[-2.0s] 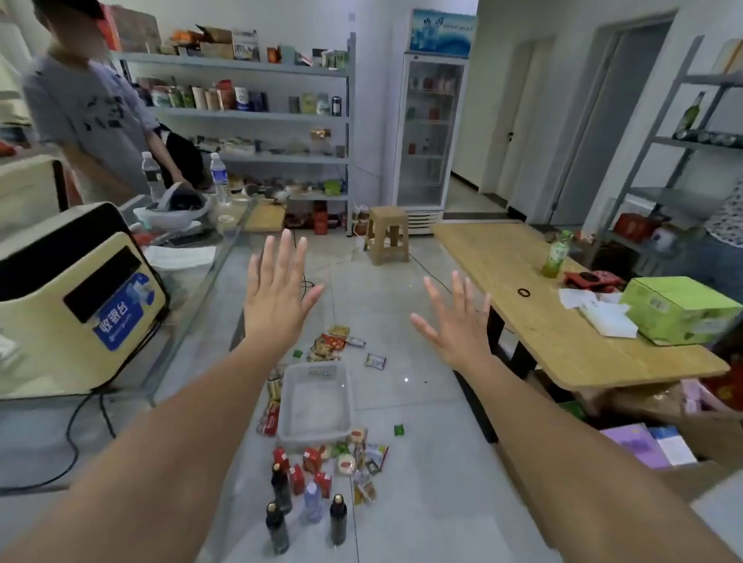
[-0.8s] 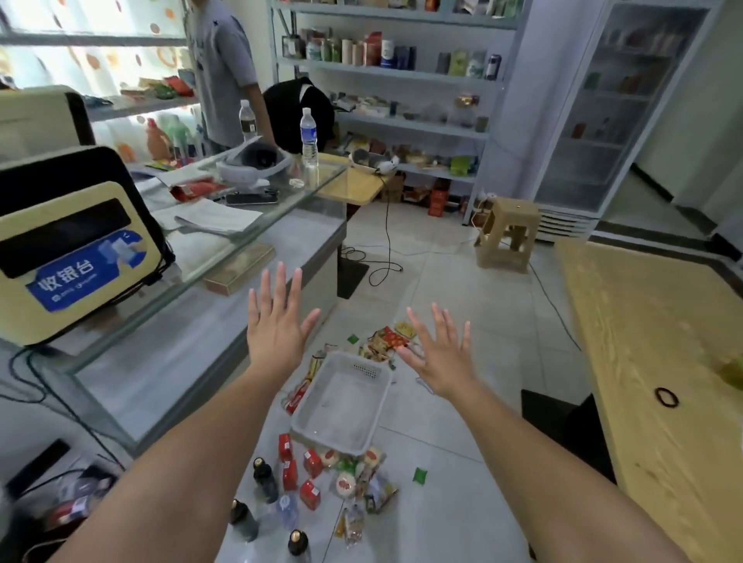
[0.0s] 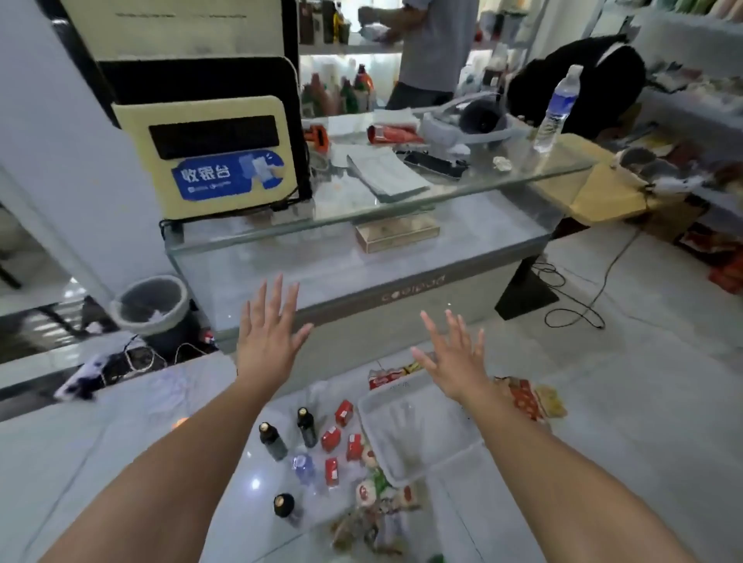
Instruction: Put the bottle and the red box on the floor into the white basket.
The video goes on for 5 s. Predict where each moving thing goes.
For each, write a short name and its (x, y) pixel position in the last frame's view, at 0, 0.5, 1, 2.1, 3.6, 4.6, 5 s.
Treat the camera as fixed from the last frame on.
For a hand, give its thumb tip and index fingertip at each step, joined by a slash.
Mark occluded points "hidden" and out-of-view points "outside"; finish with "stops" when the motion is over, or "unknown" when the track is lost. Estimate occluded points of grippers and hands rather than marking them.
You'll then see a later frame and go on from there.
dark olive oil bottle: (284, 506) (284, 506) (284, 506) (283, 498) (409, 416) (401, 425) (401, 425)
clear water bottle: (304, 469) (304, 469) (304, 469) (310, 465) (409, 459) (405, 470) (405, 470)
left hand: (310, 321)/(290, 282) (263, 441)/(240, 425) (259, 514)/(241, 498) (304, 510)/(291, 503) (406, 433)/(400, 418) (361, 421)/(357, 403) (297, 447)/(288, 429)
right hand: (412, 347)/(423, 311) (345, 439)/(341, 407) (325, 465)/(318, 441) (305, 472)/(308, 443) (425, 436)/(431, 443) (399, 420)/(416, 407) (309, 433)/(314, 403)

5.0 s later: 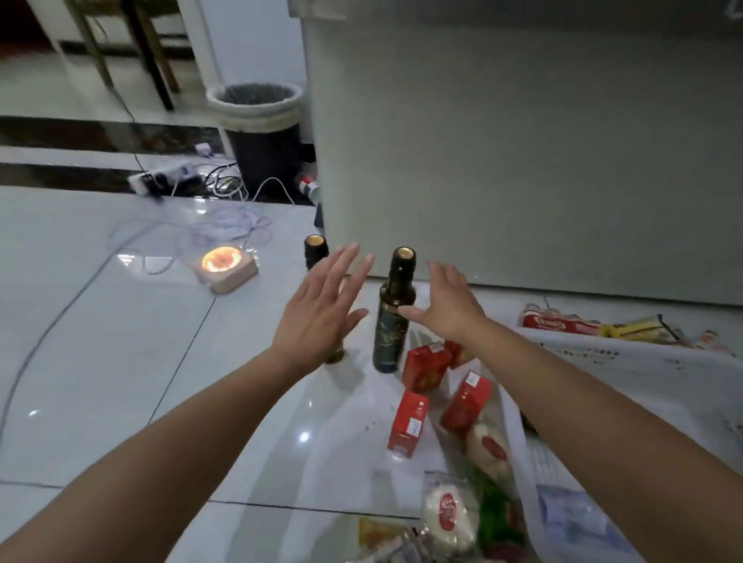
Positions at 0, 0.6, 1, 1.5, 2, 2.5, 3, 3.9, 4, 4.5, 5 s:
dark olive oil bottle: (320, 273) (321, 300) (322, 299) (335, 292) (538, 253) (665, 384) (612, 406) (584, 397) stops
dark olive oil bottle: (394, 313) (390, 308) (394, 306) (467, 267) (723, 340) (635, 468) (590, 467) (579, 475) stops
left hand: (363, 313)/(362, 255) (343, 311)/(316, 289) (342, 318)/(318, 297) (353, 309)/(331, 286) (548, 282)/(534, 236) (647, 411)/(680, 345) (601, 418)/(620, 379) (471, 326)/(460, 291) (434, 336)/(416, 298) (436, 386)/(418, 328) (417, 373)/(409, 354)
right hand: (398, 305)/(427, 257) (372, 319)/(390, 292) (373, 324)/(392, 300) (443, 269)/(466, 264) (696, 322)/(724, 339) (664, 438)/(678, 477) (612, 441)/(623, 464) (566, 355)/(579, 348) (519, 338)/(530, 321) (452, 425)/(460, 362) (450, 411)/(465, 370)

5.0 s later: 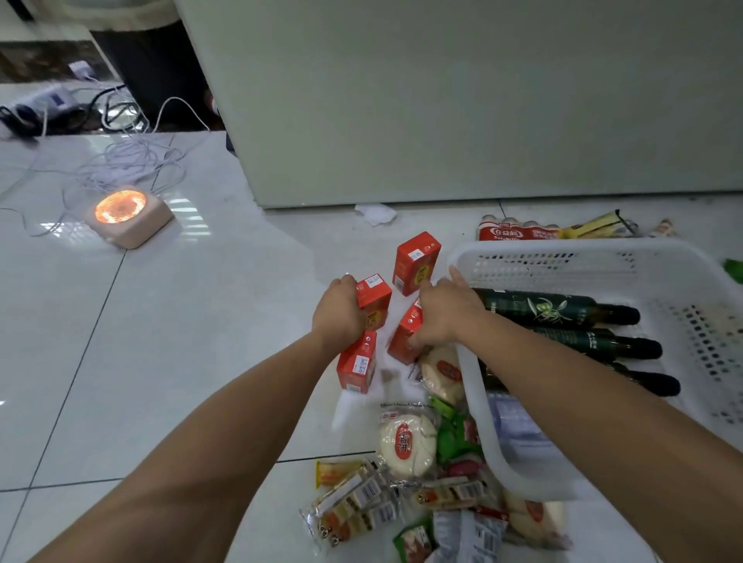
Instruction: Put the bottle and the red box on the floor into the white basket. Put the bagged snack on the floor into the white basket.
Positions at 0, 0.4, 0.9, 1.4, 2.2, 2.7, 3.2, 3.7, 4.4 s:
small red box: (371, 302) (397, 237) (596, 328) (601, 337) (580, 318) stops
small red box: (407, 333) (452, 259) (728, 397) (699, 420) (710, 424) stops
left hand: (364, 306)/(355, 287) (391, 239)/(384, 220) (609, 325)/(600, 296) (617, 324)/(603, 301) unknown
right hand: (402, 341)/(417, 295) (449, 259)/(483, 231) (710, 394)/outside (689, 421)/(742, 413) unknown

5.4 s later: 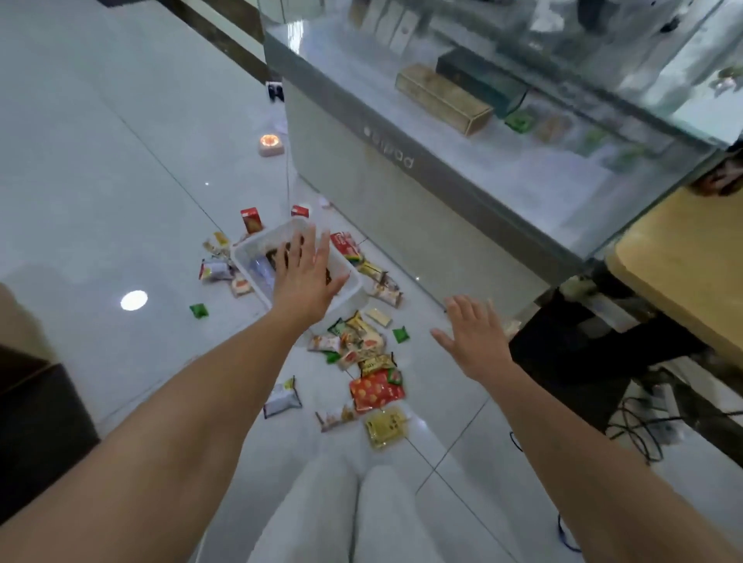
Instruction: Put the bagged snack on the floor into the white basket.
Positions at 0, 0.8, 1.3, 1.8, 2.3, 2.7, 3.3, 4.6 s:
white and orange snack bag: (337, 417) (337, 417) (337, 417) (334, 376) (308, 304) (304, 295) (308, 310) (308, 310)
yellow pouch: (385, 427) (385, 427) (385, 427) (381, 411) (354, 317) (325, 299) (320, 308) (320, 308)
left hand: (344, 268)/(322, 227) (335, 380)/(322, 356) (345, 417)/(339, 385) (340, 382)/(329, 371) (313, 302)/(304, 302) (299, 292)/(297, 298) (306, 339)/(302, 317) (307, 363)/(303, 350)
right hand: (433, 326)/(447, 294) (378, 419)/(388, 399) (385, 441)/(385, 410) (377, 411)/(380, 400) (351, 316)/(357, 314) (331, 303)/(335, 299) (321, 342)/(326, 327) (331, 358)/(335, 342)

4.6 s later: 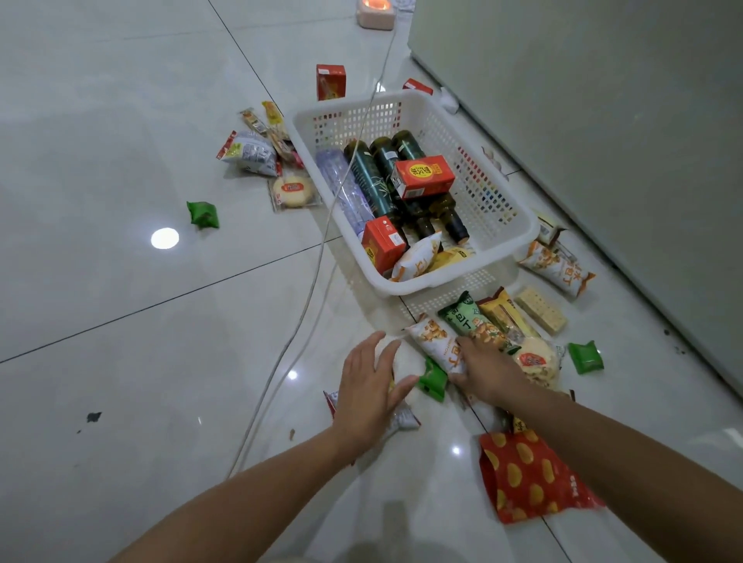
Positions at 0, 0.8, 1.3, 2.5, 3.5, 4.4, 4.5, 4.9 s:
silver snack bag with red edges: (374, 414) (443, 296) (417, 223) stops
white and orange snack bag: (439, 344) (526, 281) (451, 237) stops
green snack bag: (474, 322) (474, 322) (474, 322) (477, 344) (468, 308) (376, 189) stops
yellow and brown snack bag: (538, 410) (538, 410) (538, 410) (538, 410) (539, 395) (462, 203) stops
left hand: (415, 375)/(397, 340) (450, 329)/(425, 270) (471, 268)/(439, 188) (461, 339)/(478, 316) (476, 327)/(459, 303) (439, 256)/(419, 205) (460, 302)/(454, 244) (468, 403)/(486, 345)
right hand: (446, 372)/(457, 339) (555, 278)/(550, 296) (485, 214)/(491, 232) (541, 409)/(535, 363) (553, 425)/(566, 391) (495, 290)/(519, 239) (515, 331)/(537, 280) (527, 391)/(545, 340)

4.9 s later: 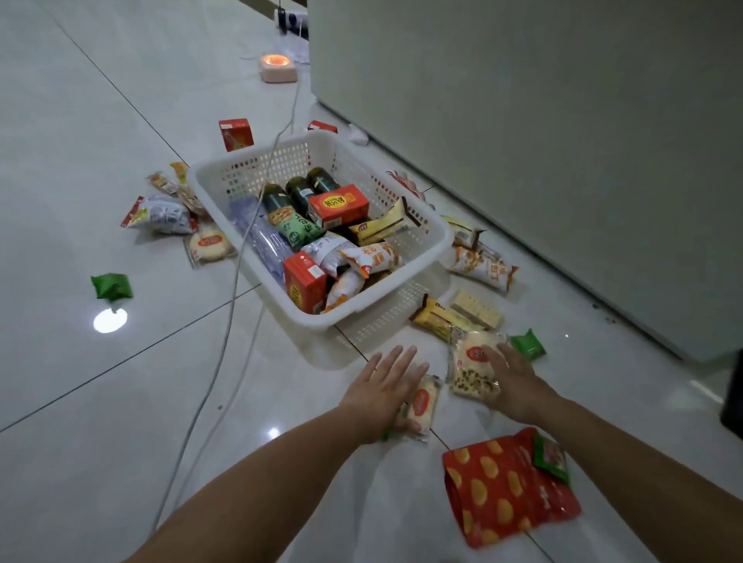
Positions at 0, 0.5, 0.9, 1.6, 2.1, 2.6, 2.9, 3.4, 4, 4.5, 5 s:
oblong rice cracker packet: (421, 406) (421, 406) (422, 377) (382, 220) (353, 230) (330, 237) stops
round rice cracker packet: (477, 354) (477, 354) (492, 373) (497, 271) (376, 241) stops
long yellow snack bag: (442, 320) (442, 320) (442, 320) (442, 320) (442, 320) (442, 320) (442, 320) (467, 329) (446, 242) (351, 57) hidden
red snack pouch: (505, 488) (505, 488) (505, 488) (505, 488) (505, 488) (505, 488) (505, 488) (497, 450) (498, 334) (494, 144) hidden
left hand: (421, 423)/(426, 358) (436, 409)/(413, 354) (410, 383)/(417, 365) (379, 235)/(377, 210) (345, 220)/(333, 187) (459, 309)/(474, 261) (435, 338)/(451, 297) (431, 332)/(444, 316) (427, 255)/(422, 234) (333, 69)/(323, 68) unknown
right hand: (477, 394)/(483, 339) (475, 375)/(488, 323) (495, 380)/(511, 359) (495, 270)/(513, 267) (403, 217)/(434, 231) (515, 389)/(534, 356) (524, 538)/(501, 456) (499, 462)/(495, 424) (485, 326)/(499, 321) (479, 117)/(503, 160) unknown

